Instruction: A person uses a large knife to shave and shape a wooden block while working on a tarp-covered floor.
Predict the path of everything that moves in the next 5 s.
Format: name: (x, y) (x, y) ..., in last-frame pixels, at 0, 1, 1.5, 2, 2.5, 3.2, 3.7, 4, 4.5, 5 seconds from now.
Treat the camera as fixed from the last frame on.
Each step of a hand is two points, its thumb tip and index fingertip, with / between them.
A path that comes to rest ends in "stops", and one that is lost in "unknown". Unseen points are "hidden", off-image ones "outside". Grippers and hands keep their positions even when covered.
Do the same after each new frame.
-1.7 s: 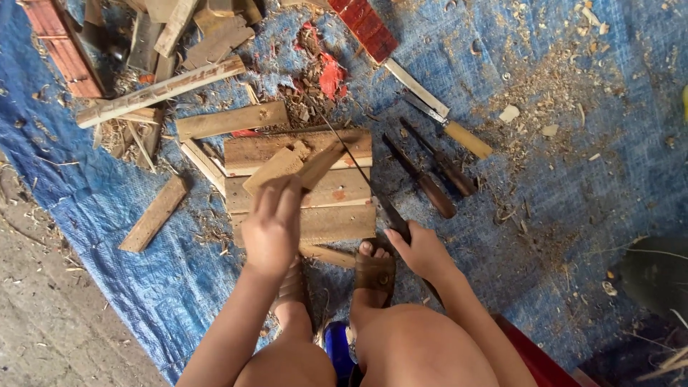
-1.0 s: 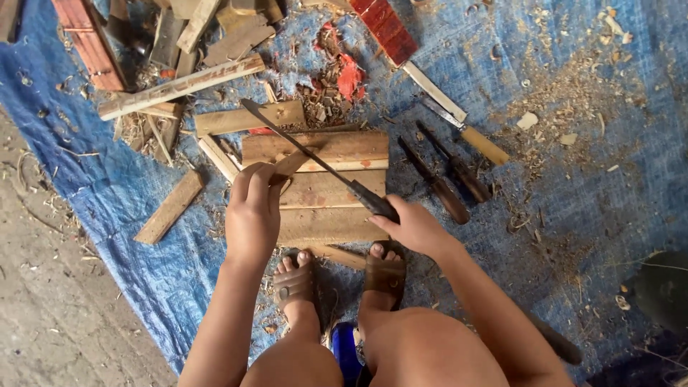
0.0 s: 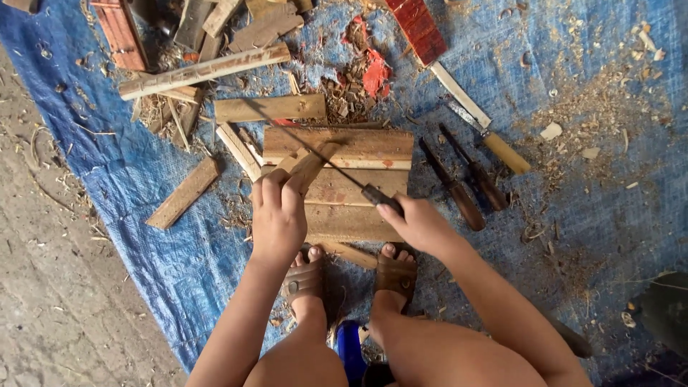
large hooked knife with long dark handle: (369, 192) (367, 194) (377, 195) (379, 190) (365, 201) (371, 201) (382, 193) (374, 193) (375, 197) (369, 209)
tapered brown wooden block: (304, 172) (300, 169) (308, 169) (306, 167) (296, 169) (304, 172) (316, 173) (307, 175) (301, 174) (286, 184)
left hand: (294, 190)/(295, 181) (298, 178)/(294, 173) (302, 185)/(303, 176) (299, 182)/(296, 174) (292, 179)/(287, 173) (298, 186)/(299, 177) (307, 193)/(312, 184) (297, 192)/(299, 184) (306, 205)/(291, 185) (270, 208)/(229, 181)
right hand: (381, 213)/(391, 218) (381, 212)/(389, 218) (389, 209)/(394, 225) (386, 204)/(396, 216) (375, 219)/(381, 238) (378, 222)/(391, 225) (388, 208)/(399, 217) (382, 210)/(390, 223) (383, 211)/(389, 232) (378, 225)/(382, 238)

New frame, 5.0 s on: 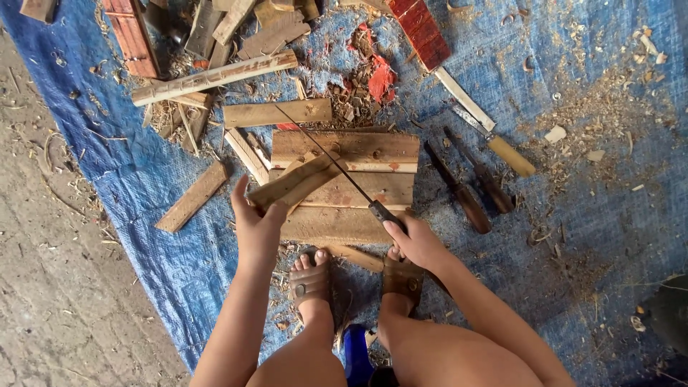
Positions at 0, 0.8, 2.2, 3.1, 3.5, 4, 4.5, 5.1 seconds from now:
tapered brown wooden block: (295, 184) (312, 177) (309, 173) (305, 173) (307, 177) (310, 180) (303, 180) (302, 178)
left hand: (279, 207)/(239, 181) (297, 215)/(287, 203) (305, 194)/(287, 195) (307, 191)/(289, 194) (311, 195)/(287, 190) (302, 198)/(295, 201) (280, 193)/(278, 197) (287, 194)/(283, 199)
right hand: (385, 224)/(389, 237) (387, 236)/(398, 239) (384, 221)/(389, 230) (382, 227)/(388, 243) (387, 230)/(393, 243) (395, 222)/(400, 225) (381, 240)/(388, 252) (386, 230)/(401, 219)

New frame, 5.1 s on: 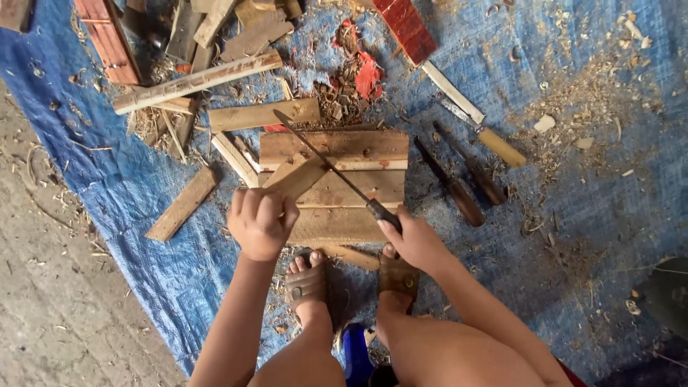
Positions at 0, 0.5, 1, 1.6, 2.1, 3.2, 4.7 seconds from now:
large hooked knife with long dark handle: (374, 206) (367, 223) (376, 208) (387, 207) (377, 210) (367, 216) (375, 206)
right hand: (381, 230)/(396, 217) (376, 241)/(385, 246) (381, 230)/(391, 233) (394, 224)/(403, 238) (386, 230)/(393, 239) (379, 233)/(384, 242) (381, 222)/(389, 237)

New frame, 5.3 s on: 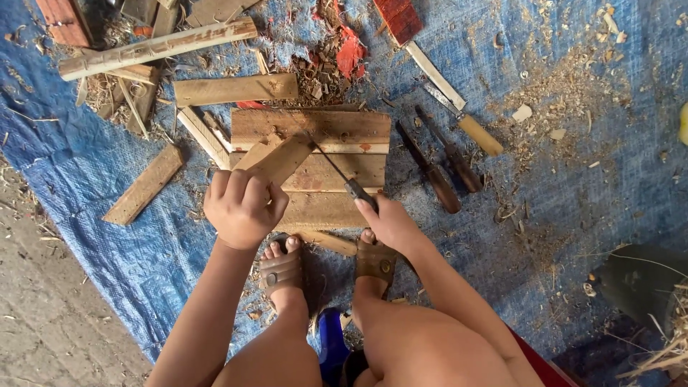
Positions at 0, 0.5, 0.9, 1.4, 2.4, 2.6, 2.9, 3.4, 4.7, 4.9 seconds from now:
large hooked knife with long dark handle: (354, 187) (353, 189) (353, 189) (351, 194) (349, 201) (347, 210) (365, 188) (364, 194) (359, 181) (349, 190)
tapered brown wooden block: (276, 164) (258, 158) (251, 153) (256, 156) (265, 155) (269, 156) (270, 158) (276, 161) (273, 156) (269, 156)
left hand: (266, 183)/(260, 190) (217, 169)/(220, 176) (210, 158)/(202, 166) (248, 172)/(217, 165) (260, 175)/(239, 172) (262, 177)/(241, 174) (265, 181)/(247, 175) (270, 179)/(258, 178) (262, 175)/(246, 172) (260, 174)/(243, 170)
right hand: (359, 203)/(366, 218) (357, 201)/(363, 220) (357, 201)/(360, 223) (359, 209)/(360, 222) (363, 216)/(369, 228) (360, 226)/(368, 233) (375, 207)/(381, 218) (374, 209)/(379, 223) (363, 202)/(374, 209) (358, 209)/(362, 217)

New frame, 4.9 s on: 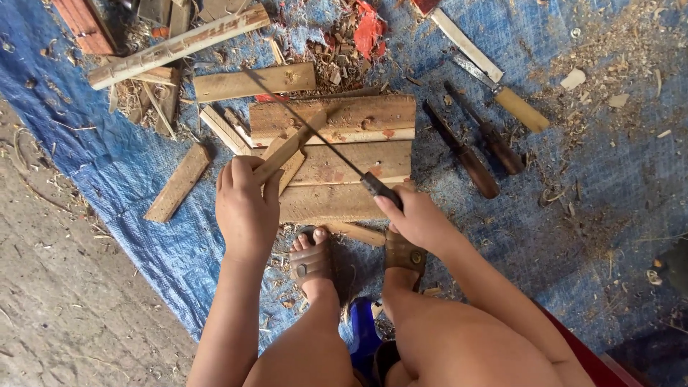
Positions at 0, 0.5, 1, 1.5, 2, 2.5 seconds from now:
large hooked knife with long dark handle: (370, 182) (362, 184) (348, 172) (358, 171) (363, 172) (378, 169)
left hand: (277, 172)/(259, 169) (274, 169)/(252, 166) (262, 170)/(237, 167) (268, 171)/(245, 167) (265, 172)/(243, 170) (269, 175)/(244, 166)
right hand: (380, 202)/(386, 209) (370, 202)/(377, 212) (356, 192)/(366, 205) (366, 192)/(376, 206) (370, 191)/(379, 210) (378, 185)/(384, 205)

